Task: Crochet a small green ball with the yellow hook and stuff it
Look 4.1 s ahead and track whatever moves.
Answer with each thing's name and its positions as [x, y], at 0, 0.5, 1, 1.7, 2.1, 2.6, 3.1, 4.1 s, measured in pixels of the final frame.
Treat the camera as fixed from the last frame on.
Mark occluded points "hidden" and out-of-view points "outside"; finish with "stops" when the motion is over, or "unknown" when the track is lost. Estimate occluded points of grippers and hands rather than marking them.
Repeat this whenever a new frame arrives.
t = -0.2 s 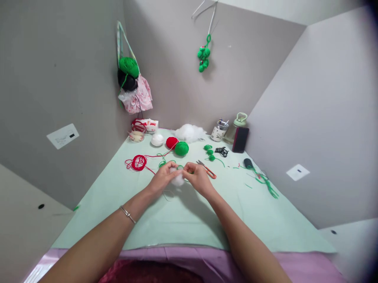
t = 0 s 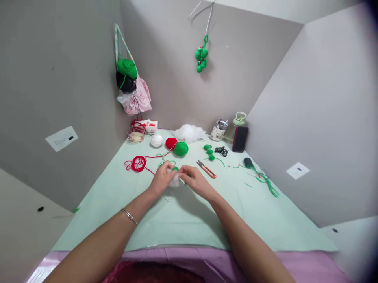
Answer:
small tuft of white stuffing: [174, 180] [177, 173] [174, 175] [174, 176] [176, 176] [177, 173] [175, 179] [173, 176]
yellow crochet hook: [182, 182] [185, 176] [188, 171] hidden hidden hidden hidden hidden

